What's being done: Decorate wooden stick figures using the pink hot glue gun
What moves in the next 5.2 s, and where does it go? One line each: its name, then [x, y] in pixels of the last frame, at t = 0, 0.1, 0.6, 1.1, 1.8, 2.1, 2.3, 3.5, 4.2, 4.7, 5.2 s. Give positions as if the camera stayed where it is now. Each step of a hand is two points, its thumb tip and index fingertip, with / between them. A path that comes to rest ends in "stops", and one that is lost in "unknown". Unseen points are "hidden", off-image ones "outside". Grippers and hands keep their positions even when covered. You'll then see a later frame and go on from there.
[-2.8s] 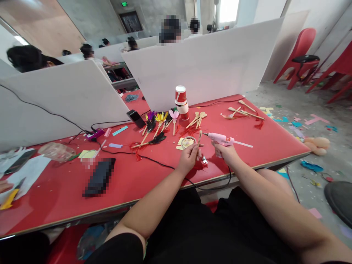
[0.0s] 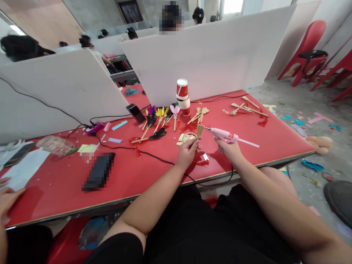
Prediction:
pink hot glue gun: [224, 135] [224, 135] [224, 135] [223, 135] [219, 139] [218, 141] [216, 141] [210, 142] [207, 143] [216, 139] [227, 134]
right hand: [212, 138]/[218, 141] [212, 138]/[218, 141] [213, 138]/[218, 142] [212, 138]/[216, 140] [211, 141]/[213, 139] [211, 144]/[213, 141] [212, 145]/[212, 141] [215, 143]/[209, 136] [212, 148]/[206, 137] unknown

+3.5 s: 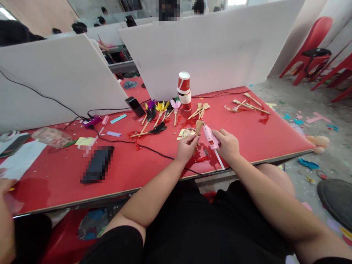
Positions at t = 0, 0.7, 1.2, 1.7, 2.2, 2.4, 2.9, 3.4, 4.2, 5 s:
pink hot glue gun: [211, 138] [208, 139] [217, 135] [229, 130] [223, 132] [219, 135] [220, 141] stops

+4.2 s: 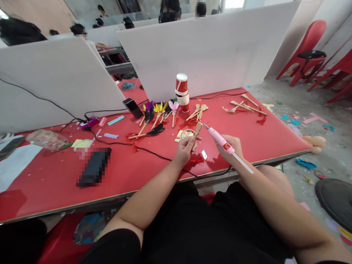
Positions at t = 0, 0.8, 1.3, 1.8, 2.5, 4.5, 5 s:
pink hot glue gun: [221, 141] [219, 140] [218, 142] [218, 143] [216, 142] [228, 142] [234, 147]
wooden stick with red tassel: [196, 134] [197, 135] [197, 135] [197, 134] [197, 134] [198, 140] [201, 142]
left hand: [194, 137]/[201, 141] [194, 138]/[202, 141] [195, 137]/[202, 141] [194, 138]/[202, 141] [196, 137]/[202, 139] [203, 144]/[196, 142] [205, 144]/[198, 145]
right hand: [217, 145]/[226, 149] [217, 145]/[225, 149] [215, 145]/[223, 149] [215, 147]/[222, 150] [214, 147]/[221, 149] [218, 149]/[225, 152] [223, 151]/[230, 157]

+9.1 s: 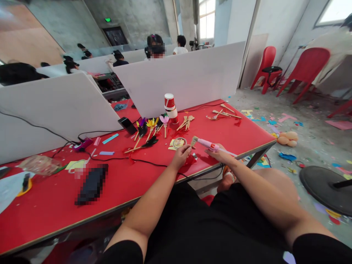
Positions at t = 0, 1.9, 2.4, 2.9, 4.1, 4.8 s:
pink hot glue gun: [209, 145] [189, 142] [190, 141] [195, 146] [207, 141] [207, 140]
wooden stick with red tassel: [192, 144] [182, 141] [184, 140] hidden [191, 145] [191, 145]
left hand: [192, 147]/[194, 149] [190, 145]/[188, 146] [192, 145]/[190, 147] unknown

